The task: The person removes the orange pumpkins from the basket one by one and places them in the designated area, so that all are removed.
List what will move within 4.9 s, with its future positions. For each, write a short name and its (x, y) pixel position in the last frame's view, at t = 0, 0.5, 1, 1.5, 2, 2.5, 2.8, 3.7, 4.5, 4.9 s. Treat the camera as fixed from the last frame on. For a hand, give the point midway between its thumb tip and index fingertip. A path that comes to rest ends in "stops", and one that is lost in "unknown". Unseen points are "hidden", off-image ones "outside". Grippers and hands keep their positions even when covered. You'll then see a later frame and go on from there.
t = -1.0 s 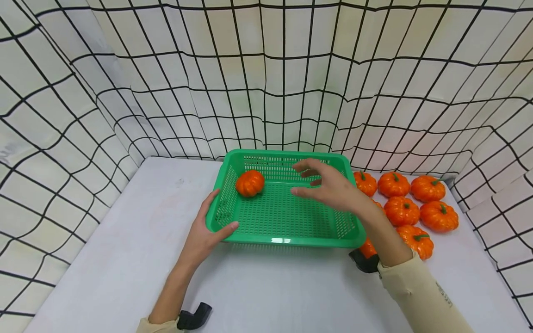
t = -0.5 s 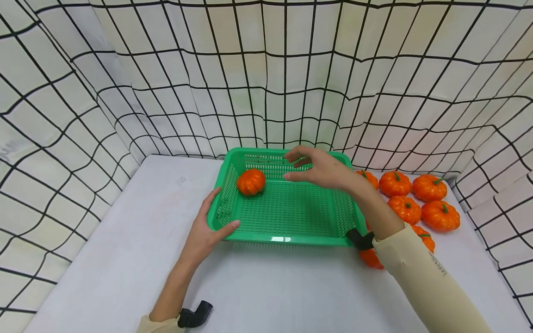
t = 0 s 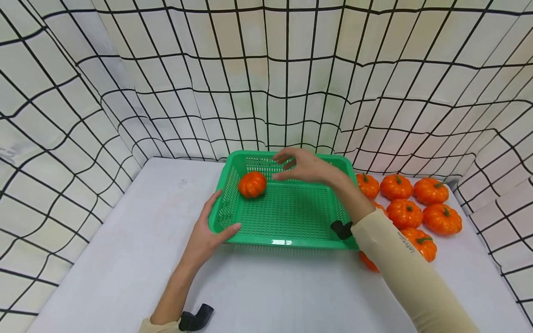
small orange pumpkin: (252, 185) (252, 185) (252, 185) (256, 192) (259, 182) (267, 172) (271, 169) (287, 157) (314, 148) (331, 150)
right hand: (263, 170) (254, 178) (246, 184) (248, 191) (250, 180) (257, 172) (258, 167) (273, 154) (300, 145) (318, 147)

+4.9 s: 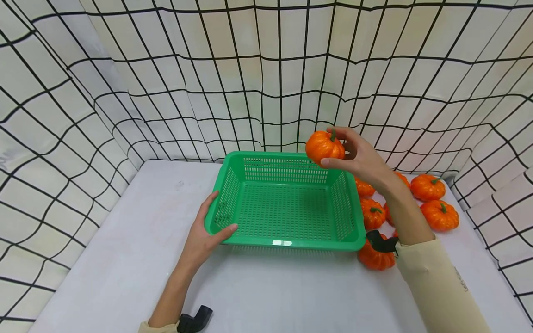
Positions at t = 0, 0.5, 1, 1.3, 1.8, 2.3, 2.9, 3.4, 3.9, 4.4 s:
small orange pumpkin: (325, 149) (349, 157) (376, 173) (390, 180) (401, 190) (424, 203) (447, 223) (454, 236) (453, 243) (454, 245)
right hand: (313, 146) (340, 154) (370, 170) (382, 178) (396, 191) (418, 202) (440, 219) (448, 229) (447, 239) (449, 241)

